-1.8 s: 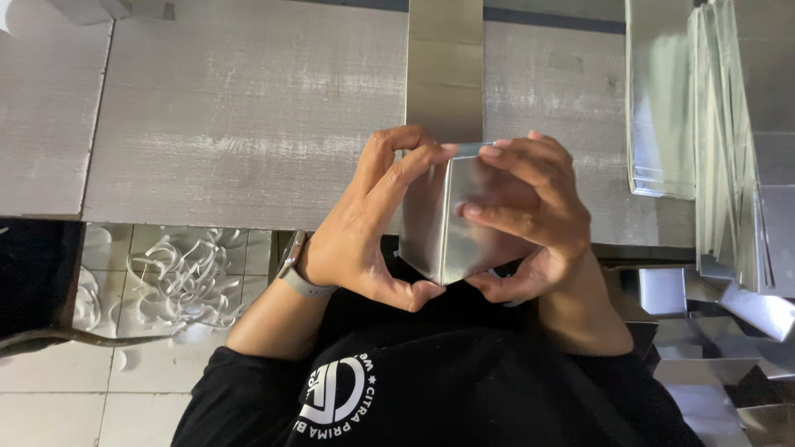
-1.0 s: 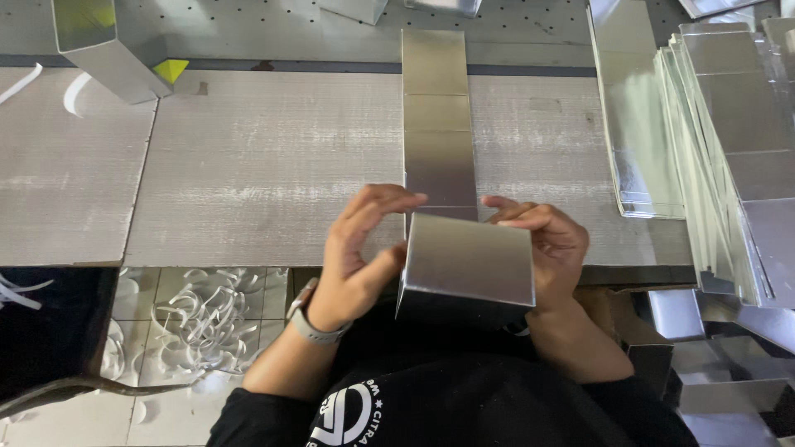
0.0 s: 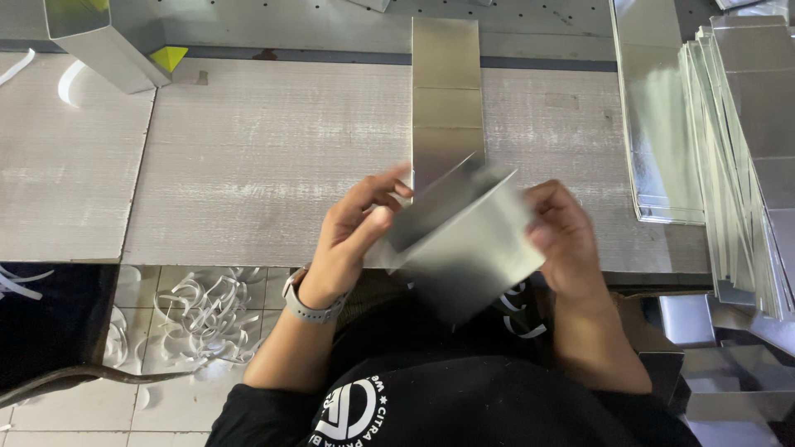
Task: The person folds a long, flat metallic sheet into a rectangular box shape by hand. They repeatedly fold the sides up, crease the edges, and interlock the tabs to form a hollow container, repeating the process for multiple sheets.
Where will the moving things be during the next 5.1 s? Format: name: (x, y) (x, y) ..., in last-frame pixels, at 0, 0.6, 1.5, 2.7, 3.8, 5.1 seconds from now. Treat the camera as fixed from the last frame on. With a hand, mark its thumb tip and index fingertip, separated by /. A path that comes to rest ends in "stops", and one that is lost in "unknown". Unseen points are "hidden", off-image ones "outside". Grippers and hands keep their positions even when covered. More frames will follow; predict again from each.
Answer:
folded silver box sleeve: (466, 242) (468, 296) hidden hidden hidden hidden
creased silver sheet: (447, 124) (447, 124) (450, 138) (452, 160) (455, 206) (491, 179)
white tape backing strip: hidden hidden hidden (470, 259) (487, 297) hidden
left hand: (388, 209)/(404, 169) (343, 196)/(345, 152) (446, 280)/(433, 228) (440, 255)/(438, 250) (405, 285)/(440, 272) (451, 239)/(444, 214)
right hand: (528, 232)/(525, 212) (509, 279)/(533, 276) (453, 271)/(461, 240) (463, 278)/(467, 210) (480, 283)/(478, 224) (518, 230)/(559, 237)

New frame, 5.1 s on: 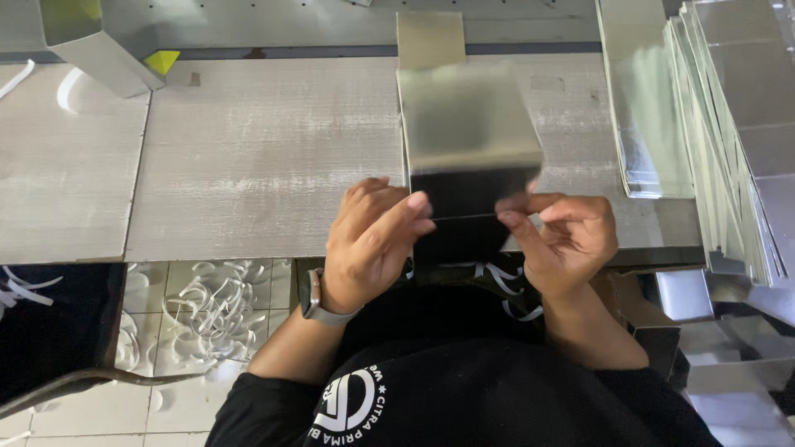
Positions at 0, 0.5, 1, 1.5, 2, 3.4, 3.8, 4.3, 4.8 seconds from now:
creased silver sheet: (470, 161) (470, 143) (455, 197) (475, 175) (402, 139) (351, 112) (391, 169) (462, 215) (453, 235)
white tape backing strip: hidden hidden hidden (453, 270) (457, 220) (492, 314) (433, 287) (433, 287) hidden
left hand: (434, 222)/(423, 196) (434, 209)/(436, 188) (437, 226)/(433, 200) (425, 268)/(419, 250) (442, 230)/(452, 229) (357, 210)/(318, 174) (372, 266)/(305, 204) (424, 319)/(401, 160) (434, 314)/(427, 188)
right hand: (501, 211)/(541, 215) (489, 213)/(514, 193) (491, 214)/(508, 210) (555, 156)/(558, 132) (461, 233)/(462, 233) (525, 291)/(506, 306) (504, 208)/(547, 126) (516, 307)/(535, 189) (470, 305)/(457, 239)

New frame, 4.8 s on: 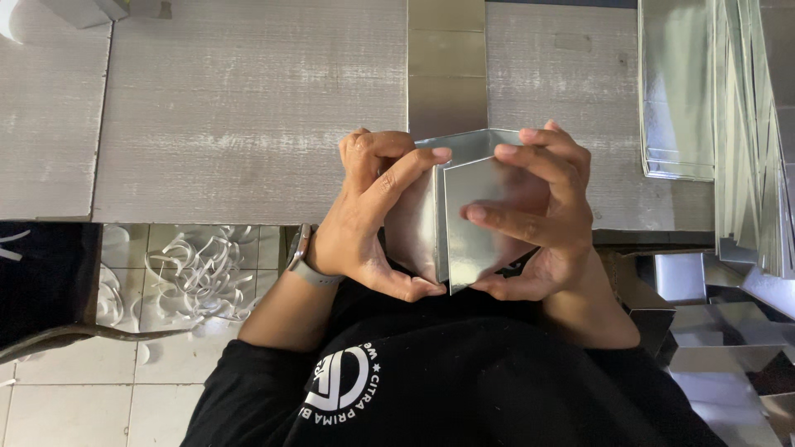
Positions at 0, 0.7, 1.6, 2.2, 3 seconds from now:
creased silver sheet: (466, 211) (466, 208) (469, 206) (463, 209) (473, 247)
left hand: (439, 298)/(441, 155) (446, 295)/(447, 155) (451, 297)/(443, 149) (453, 291)/(435, 155) (438, 221)/(448, 202)
right hand: (479, 289)/(469, 216) (472, 279)/(465, 210) (477, 279)/(470, 205) (472, 275)/(465, 207) (510, 215)/(513, 206)

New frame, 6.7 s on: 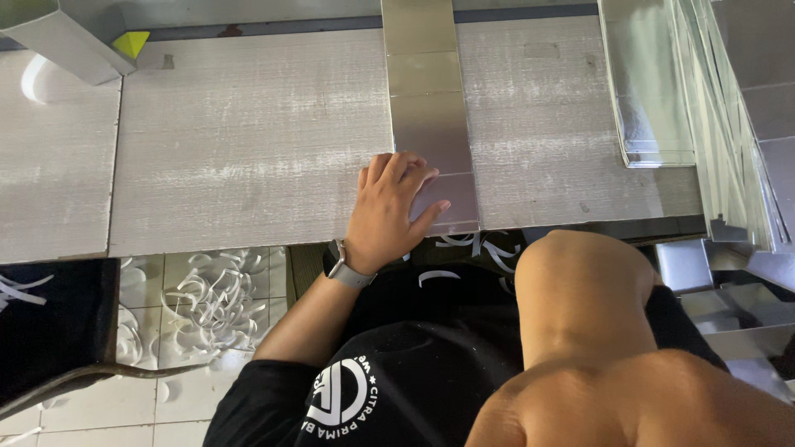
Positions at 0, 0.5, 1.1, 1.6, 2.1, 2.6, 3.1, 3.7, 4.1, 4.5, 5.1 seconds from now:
creased silver sheet: (427, 106) (427, 106) (427, 106) (427, 106) (431, 116) (432, 121) (434, 128) (444, 133) (453, 173) (440, 154) (475, 127)
white tape backing strip: hidden hidden hidden hidden hidden (439, 220) (457, 217) (467, 191) hidden hidden hidden
left hand: (448, 204)/(434, 176) (448, 204)/(434, 177) (445, 202)/(434, 181) (435, 236)/(423, 203) (431, 239)/(424, 208) (427, 215)/(424, 210) (417, 219)/(410, 182) (432, 227)/(420, 220) (411, 223)/(411, 205) (417, 210)/(398, 212) (439, 194)/(430, 163)

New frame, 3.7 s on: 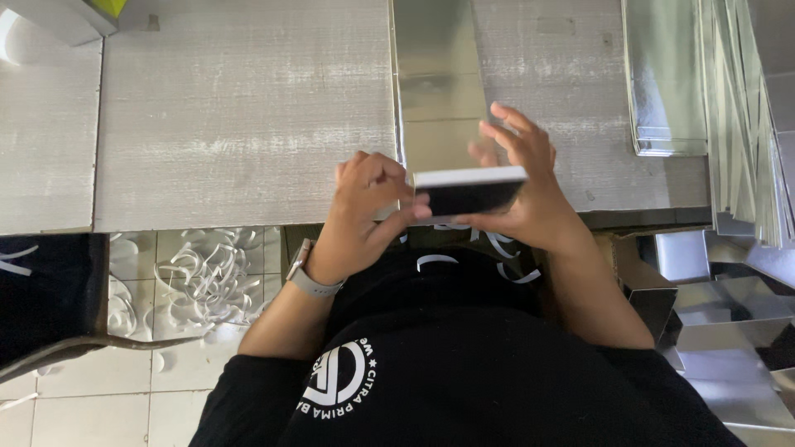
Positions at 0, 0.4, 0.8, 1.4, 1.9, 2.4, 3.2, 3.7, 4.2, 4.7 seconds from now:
creased silver sheet: (447, 112) (455, 155) (442, 134) (482, 107) (460, 165) (485, 157) (455, 108) (463, 106) (455, 101) (405, 126)
white tape backing strip: (468, 175) hidden hidden hidden hidden (483, 264) (466, 220) (457, 199) (453, 194) (531, 298)
left hand: (430, 212)/(417, 205) (408, 207)/(409, 188) (415, 193)/(395, 195) (440, 179)/(431, 146) (421, 185)/(432, 190) (421, 238)/(420, 230) (425, 195)/(449, 196) (430, 199)/(454, 204) (434, 202)/(456, 199) (365, 212)/(278, 143)
right hand: (450, 225)/(482, 125) (479, 204)/(489, 159) (450, 186)/(490, 156) (493, 188)/(537, 144) (496, 189)/(512, 170) (581, 130)/(577, 98) (461, 193)/(461, 186) (464, 201)/(461, 195) (466, 194)/(470, 197) (567, 245)/(538, 231)

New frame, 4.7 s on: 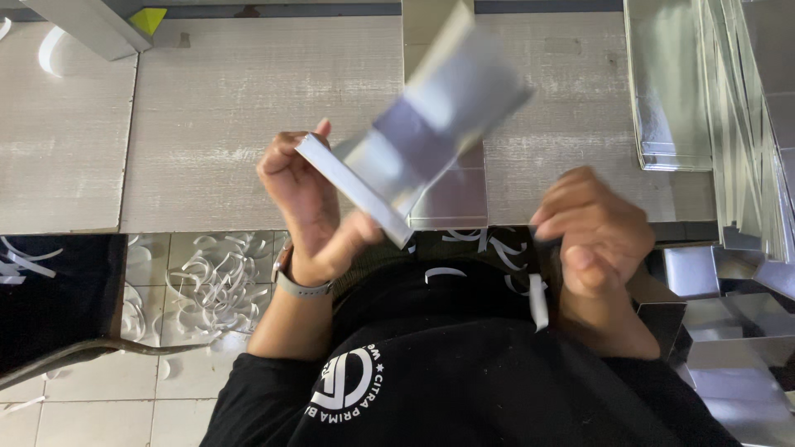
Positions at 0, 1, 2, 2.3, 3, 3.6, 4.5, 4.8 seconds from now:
creased silver sheet: (420, 137) (444, 197) (457, 220) (459, 219) (464, 208) (455, 208) (460, 248) (451, 246)
left hand: (380, 216)/(302, 150) (401, 312)/(354, 145) (443, 314)/(434, 178) (445, 316)/(437, 170) (455, 313)/(443, 158) (463, 292)/(430, 147) (434, 209)/(436, 199) (431, 198)/(430, 193)
right hand: (572, 251)/(545, 238) (533, 264)/(529, 151) (451, 322)/(447, 219) (452, 319)/(448, 213) (458, 306)/(455, 201) (462, 291)/(446, 187) (488, 205)/(488, 196) (486, 200)/(494, 206)

